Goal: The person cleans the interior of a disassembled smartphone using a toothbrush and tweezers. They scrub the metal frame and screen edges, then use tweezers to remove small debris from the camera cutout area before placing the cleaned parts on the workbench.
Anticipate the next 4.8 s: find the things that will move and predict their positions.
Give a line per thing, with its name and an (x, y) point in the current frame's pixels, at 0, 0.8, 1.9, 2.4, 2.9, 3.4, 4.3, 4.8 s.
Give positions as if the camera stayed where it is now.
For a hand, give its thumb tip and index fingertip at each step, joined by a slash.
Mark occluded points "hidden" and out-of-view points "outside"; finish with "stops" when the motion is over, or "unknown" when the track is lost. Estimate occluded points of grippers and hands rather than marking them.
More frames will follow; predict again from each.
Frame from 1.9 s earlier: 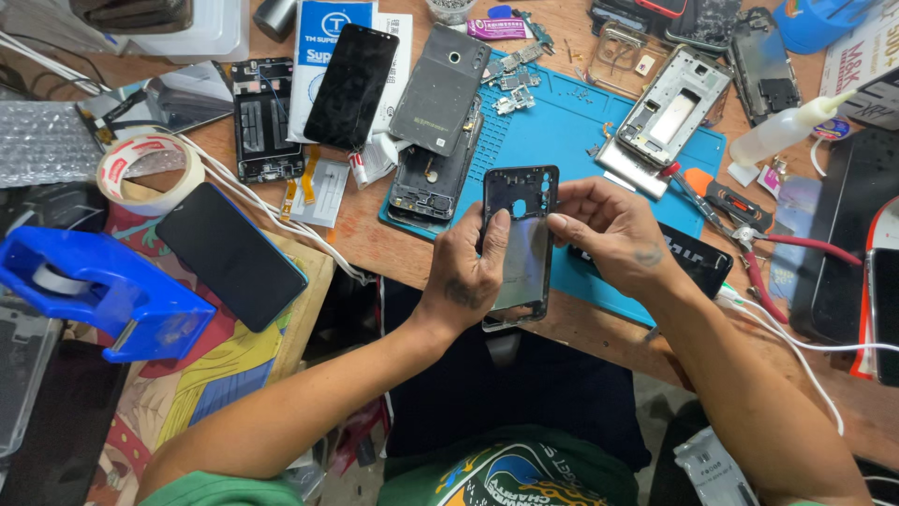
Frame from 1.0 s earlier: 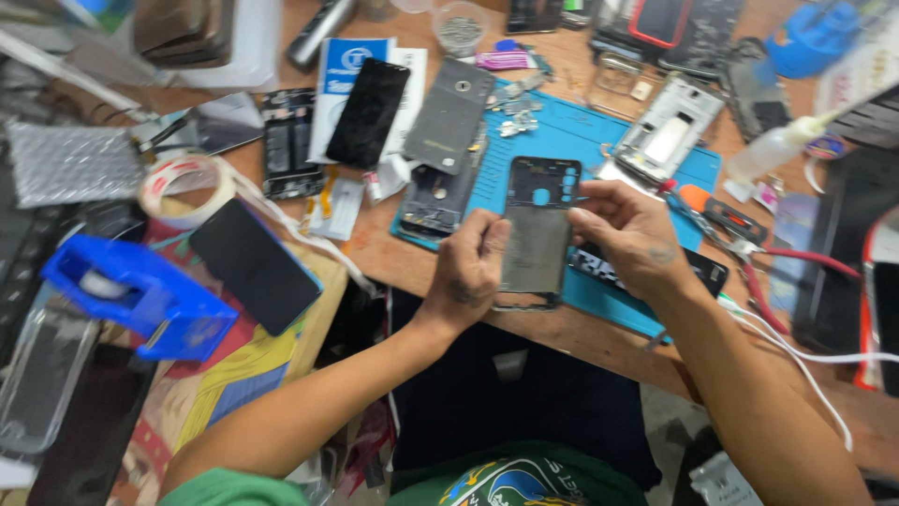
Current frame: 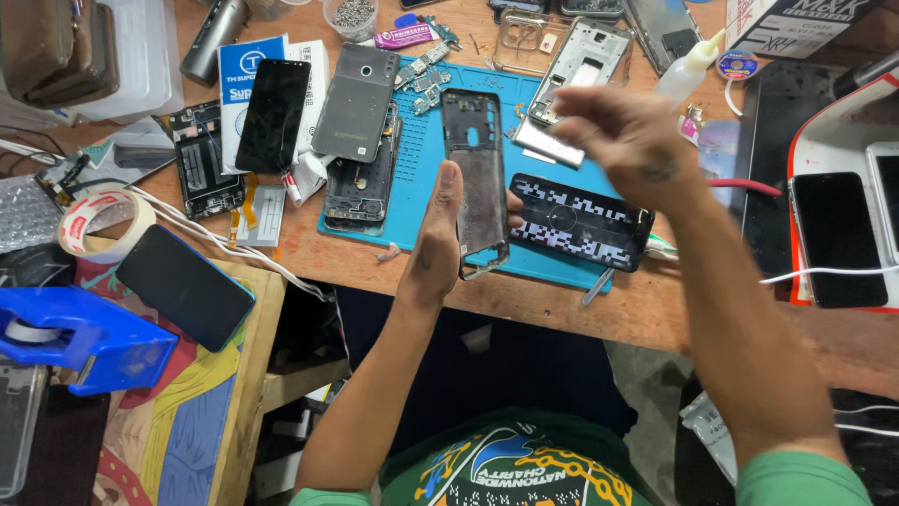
dark phone housing with metallic interior: (476, 183) (487, 158) (474, 169) (422, 185) (388, 206) (415, 214) (376, 203) (392, 197)
white and green toothbrush: (664, 252) (660, 252) (619, 199) (523, 280) (471, 319) (458, 287) (467, 325) (506, 303)
left hand: (441, 168)/(505, 180) (456, 135)/(510, 143) (445, 150)/(498, 165) (383, 193)/(455, 177) (341, 233)/(426, 194) (364, 229)/(455, 209) (327, 214)/(409, 190) (347, 210)/(429, 186)
right hand: (563, 129)/(555, 100) (658, 245)/(654, 223) (641, 261)/(627, 210) (545, 305)/(533, 298) (493, 340)/(478, 311) (489, 314)/(468, 288) (507, 354)/(474, 328) (534, 331)/(515, 306)

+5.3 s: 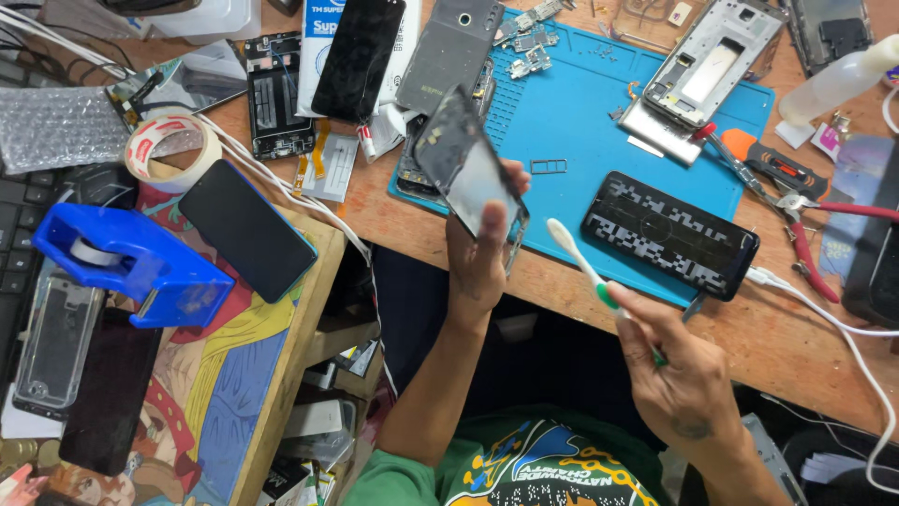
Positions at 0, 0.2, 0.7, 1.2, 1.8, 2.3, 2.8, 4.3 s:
dark phone housing with metallic interior: (471, 171) (466, 194) (470, 241) (463, 269) (460, 269) (451, 238) (462, 190) (501, 227)
white and green toothbrush: (603, 290) (590, 288) (546, 301) (547, 287) (551, 303) (582, 260) (547, 294) (576, 323)
grey Samsung back cover: (449, 55) (449, 55) (449, 55) (449, 55) (449, 55) (449, 55) (449, 55) (466, 74)
left hand: (495, 200)/(512, 165) (508, 234)/(482, 166) (511, 246)/(498, 195) (534, 260)/(493, 210) (519, 262)/(495, 214) (499, 255)/(496, 215) (464, 190)/(457, 211) (497, 221)/(465, 180)
right hand: (620, 327)/(618, 289) (613, 326)/(615, 291) (564, 356)/(550, 298) (566, 341)/(555, 287) (569, 364)/(557, 298) (600, 308)/(589, 254) (566, 343)/(551, 289) (592, 379)/(579, 318)

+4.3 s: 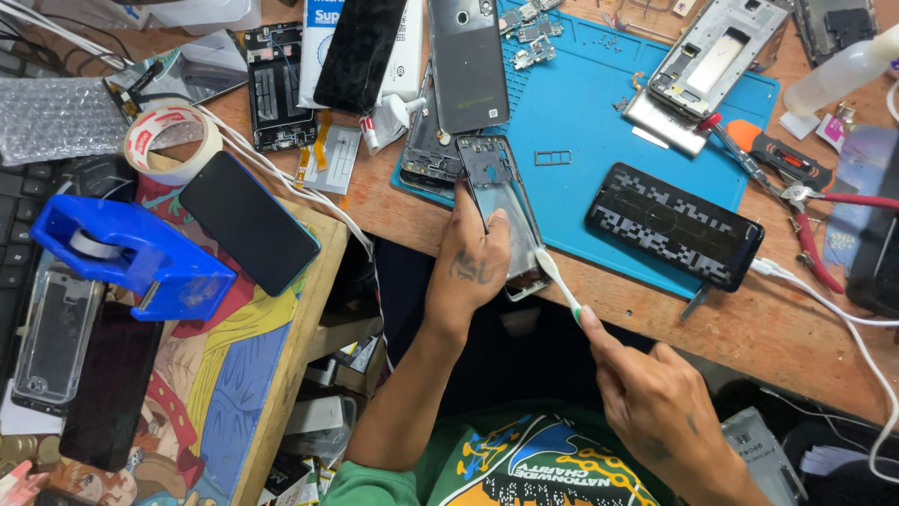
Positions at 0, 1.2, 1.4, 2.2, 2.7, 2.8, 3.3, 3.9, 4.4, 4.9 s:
dark phone housing with metallic interior: (503, 216) (527, 233) (523, 233) (524, 238) (528, 239) (527, 237) (519, 242) (521, 265) (515, 294) (523, 253)
white and green toothbrush: (577, 312) (566, 235) (567, 250) (555, 225) (558, 222) (565, 239) (600, 219) (556, 223) (593, 225) (675, 219)
left hand: (499, 210)/(467, 169) (499, 186)/(488, 140) (497, 173)/(483, 120) (496, 182)/(483, 135) (499, 184)/(480, 137) (498, 185)/(477, 136) (500, 187)/(489, 152) (526, 218)/(519, 168) (534, 239)/(544, 194) (510, 202)/(508, 169)
right hand: (594, 369)/(581, 308) (576, 278)/(570, 231) (583, 299)/(568, 255) (568, 266)/(559, 222) (571, 258)/(560, 220) (586, 281)/(571, 234) (616, 252)/(614, 211) (577, 263)/(563, 221) (620, 249)/(601, 219) (700, 247)/(696, 212)

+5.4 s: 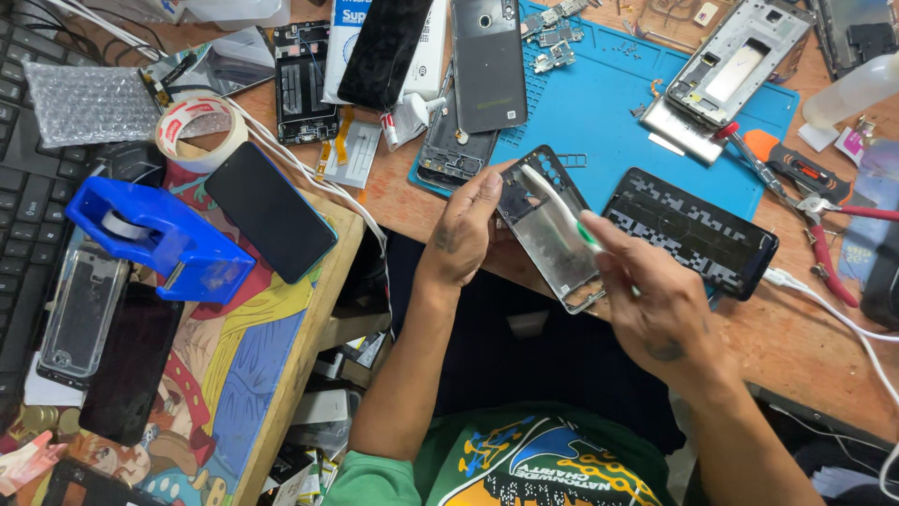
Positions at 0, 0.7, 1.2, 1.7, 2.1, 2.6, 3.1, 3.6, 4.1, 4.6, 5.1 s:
dark phone housing with metallic interior: (553, 229) (551, 241) (549, 245) (541, 198) (517, 206) (491, 193) (510, 185) (516, 188) (519, 188) stops
white and green toothbrush: (584, 231) (566, 292) (556, 283) (571, 255) (568, 230) (579, 235) (575, 250) (559, 268) (853, 248) (835, 264) (835, 264)
left hand: (492, 170)/(532, 168) (498, 169)/(520, 184) (500, 172)/(522, 186) (459, 163)/(489, 160) (469, 196)/(451, 176) (471, 220)/(467, 215) (500, 222)/(493, 196) (503, 228)/(491, 199) (518, 237)/(491, 190) (519, 235)/(500, 196) (519, 236)/(501, 198)
right hand: (598, 260)/(590, 215) (598, 330)/(568, 288) (583, 319)/(555, 273) (587, 288)/(576, 250) (582, 257)/(577, 223) (595, 256)/(597, 236) (594, 287)/(577, 246) (588, 309)/(560, 263) (860, 273)/(881, 263) (782, 308)/(772, 283) (703, 344)/(694, 316)

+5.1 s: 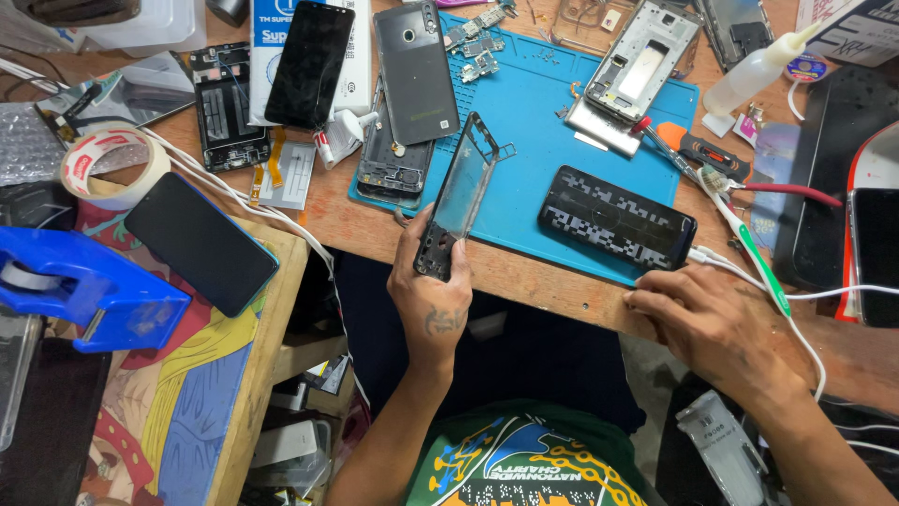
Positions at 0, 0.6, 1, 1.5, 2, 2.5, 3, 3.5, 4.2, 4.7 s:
metal tweezers: (640, 285) (633, 284) (580, 292) (534, 255) (535, 254) (537, 251) (538, 249) (536, 252) (532, 243) (519, 260)
left hand: (460, 242)/(437, 207) (459, 242)/(442, 212) (464, 243)/(449, 212) stops
right hand: (645, 323)/(633, 298) (642, 292)/(671, 277) (549, 285)/(549, 277) (503, 248)/(519, 245) (500, 248)/(518, 245) (502, 246)/(516, 247) (503, 247)/(516, 244) (500, 246)/(515, 245) (504, 234)/(520, 237) (496, 257)/(508, 258)

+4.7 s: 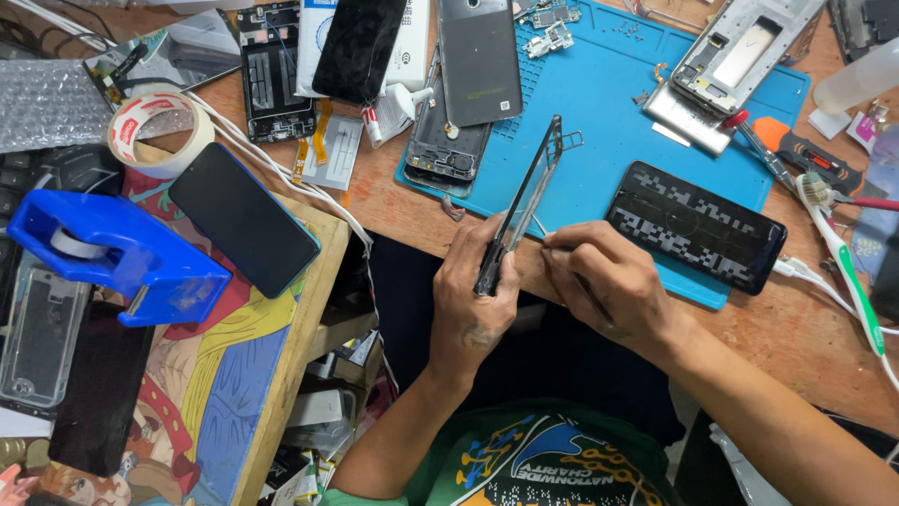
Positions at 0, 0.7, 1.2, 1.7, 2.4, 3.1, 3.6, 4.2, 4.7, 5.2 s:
dark phone housing with metallic interior: (520, 205) (519, 201) (519, 198) (518, 198) (521, 201) (509, 205) (512, 209) (499, 217) (488, 209) (494, 214)
white and green toothbrush: (844, 261) (844, 261) (844, 261) (844, 261) (844, 261) (844, 261) (844, 261) (839, 269) (835, 274) (870, 246)
metal tweezers: (573, 267) (578, 282) (582, 278) (587, 276) (585, 253) (733, 300) (794, 342) (717, 228) (654, 137) (654, 137)
left hand: (509, 256)/(506, 215) (506, 252)/(505, 210) (510, 249)/(506, 213) (510, 249)/(500, 221) (516, 252)/(509, 221) (511, 252)/(501, 228) (493, 230)/(502, 224) (473, 231)/(489, 236) (458, 232)/(481, 242) (461, 233)/(487, 236)
right hand: (549, 263)/(563, 265) (554, 275)/(566, 271) (557, 266)/(569, 262) (557, 259)/(575, 261) (563, 246)/(578, 245) (679, 326)/(692, 279) (788, 361)/(801, 331) (702, 165)/(705, 149) (821, 193)/(829, 183) (860, 241)/(864, 243)

